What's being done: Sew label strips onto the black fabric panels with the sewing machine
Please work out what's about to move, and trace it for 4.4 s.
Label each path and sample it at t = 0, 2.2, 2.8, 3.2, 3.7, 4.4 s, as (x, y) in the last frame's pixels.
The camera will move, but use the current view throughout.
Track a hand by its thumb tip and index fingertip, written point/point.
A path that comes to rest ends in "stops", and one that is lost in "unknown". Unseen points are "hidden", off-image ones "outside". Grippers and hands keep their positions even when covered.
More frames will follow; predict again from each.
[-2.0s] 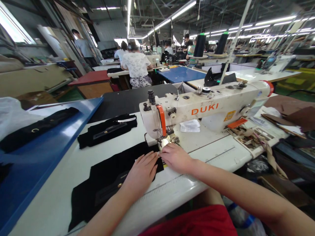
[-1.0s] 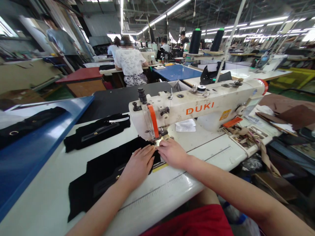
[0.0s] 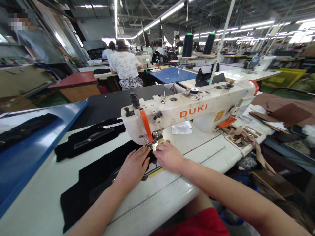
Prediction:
black fabric panel with gold ring: (102, 182) (88, 140) stops
black fabric panel with gold ring: hidden hidden hidden hidden (68, 210) (98, 196)
right hand: (156, 156)/(157, 158) (155, 172)/(152, 171) (155, 169)/(152, 171) (155, 168)/(152, 172) (156, 165)/(155, 172) (156, 176)/(151, 174)

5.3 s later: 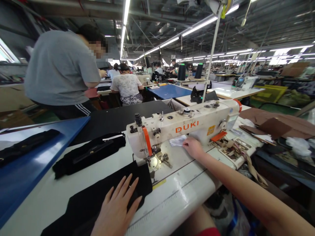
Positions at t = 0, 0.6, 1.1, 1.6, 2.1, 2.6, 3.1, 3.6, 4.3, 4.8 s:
black fabric panel with gold ring: (98, 202) (96, 211) (94, 216) (97, 215) (97, 213) (98, 213) (97, 214) (102, 206) (104, 200) (105, 198)
white label strip: (179, 140) (171, 149) (140, 184) (145, 178) (147, 175) (146, 175) (136, 180) (138, 174) (138, 171) (138, 170)
left hand: (138, 198)/(138, 179) (140, 199)/(142, 179) (134, 190)/(140, 182) (141, 183)/(147, 182) (142, 180)/(149, 179) (142, 179)/(149, 179) (147, 187)/(150, 176) (149, 182)/(151, 171) (149, 178)/(151, 168) (149, 177)/(151, 167)
right hand: (184, 145)/(183, 147) (178, 156)/(176, 159) (153, 186)/(148, 188) (153, 196)/(148, 193) (153, 196)/(148, 193) (153, 193)/(149, 191) (153, 178)/(153, 178) (153, 172)/(152, 172) stops

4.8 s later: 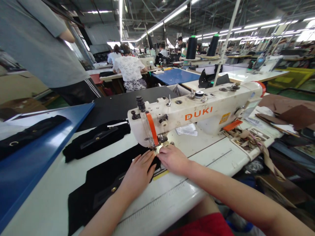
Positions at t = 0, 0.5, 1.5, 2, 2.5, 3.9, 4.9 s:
black fabric panel with gold ring: (110, 184) (106, 182) (75, 135) (94, 142) stops
black fabric panel with gold ring: hidden hidden hidden hidden hidden (89, 207) (100, 188)
white label strip: (143, 157) (140, 156) (105, 116) (110, 127) (110, 127) (110, 127) hidden
left hand: (154, 164)/(156, 155) (152, 163)/(153, 154) (91, 139)/(93, 131) outside unknown
right hand: (159, 158)/(160, 159) (160, 158)/(161, 161) (160, 167)/(156, 171) (160, 172)/(156, 174) (161, 172)/(156, 174) (147, 199)/(141, 192) (194, 133)/(194, 136)

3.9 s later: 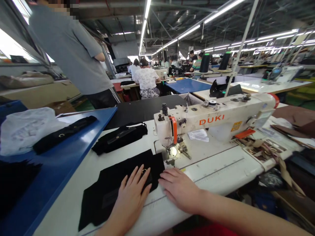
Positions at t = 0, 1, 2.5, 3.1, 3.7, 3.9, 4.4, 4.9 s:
black fabric panel with gold ring: (121, 187) (127, 174) (128, 180) stops
white label strip: hidden (198, 134) (173, 167) (163, 162) (155, 160) stops
left hand: (148, 185)/(150, 170) (160, 173)/(161, 160) (171, 184)/(179, 169) (158, 163)/(163, 163) (160, 163)/(165, 163) (161, 163)/(166, 164) (161, 164)/(165, 164) (164, 166)/(166, 162)
right hand: (164, 190)/(159, 184) (206, 138)/(206, 141) (174, 177)/(175, 180) (169, 181)/(165, 177) (170, 181)/(166, 176) (170, 180)/(166, 176) (170, 181)/(166, 176) (170, 166)/(169, 164)

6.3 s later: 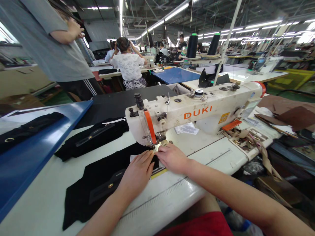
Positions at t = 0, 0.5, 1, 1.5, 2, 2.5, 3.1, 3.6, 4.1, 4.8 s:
black fabric panel with gold ring: (107, 182) (108, 182) (108, 182) (107, 181) (107, 178) (94, 201) (59, 142) (89, 139) (85, 140) (85, 140)
white label strip: (138, 157) (139, 157) (138, 157) (139, 157) (139, 153) (132, 163) (103, 123) (100, 124) (98, 127) (98, 127)
left hand: (153, 162)/(155, 154) (153, 162)/(155, 154) (153, 162)/(155, 154) (153, 163)/(155, 154) (153, 159)/(153, 150) (144, 178)/(148, 161) (35, 157)/(46, 142) (78, 156)/(74, 143) unknown
right hand: (158, 157)/(158, 157) (159, 158)/(159, 158) (158, 157)/(159, 158) (158, 158)/(159, 158) (158, 156)/(160, 158) (160, 158)/(160, 160) (159, 165)/(156, 167) (160, 166)/(156, 167) (159, 170)/(156, 168) (159, 169)/(156, 168)

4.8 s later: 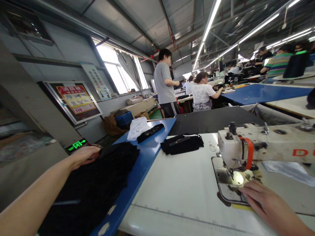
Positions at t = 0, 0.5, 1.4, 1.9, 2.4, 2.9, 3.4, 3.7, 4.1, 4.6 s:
black fabric panel with gold ring: (109, 173) (121, 164) (190, 184) (193, 183) (194, 179) (194, 179) (198, 185) (196, 184) (192, 186) (193, 185)
white label strip: hidden hidden hidden hidden (284, 160) (294, 169) (252, 175) (226, 179) (226, 181) (229, 182)
right hand: (244, 194)/(237, 191) (245, 191)/(237, 192) (229, 201)/(220, 196) (282, 182)/(268, 176) (304, 170)/(299, 173) (299, 169)/(296, 174) (239, 204)/(235, 205) (245, 202)/(236, 193) (235, 205)/(228, 196) (241, 212)/(233, 204)

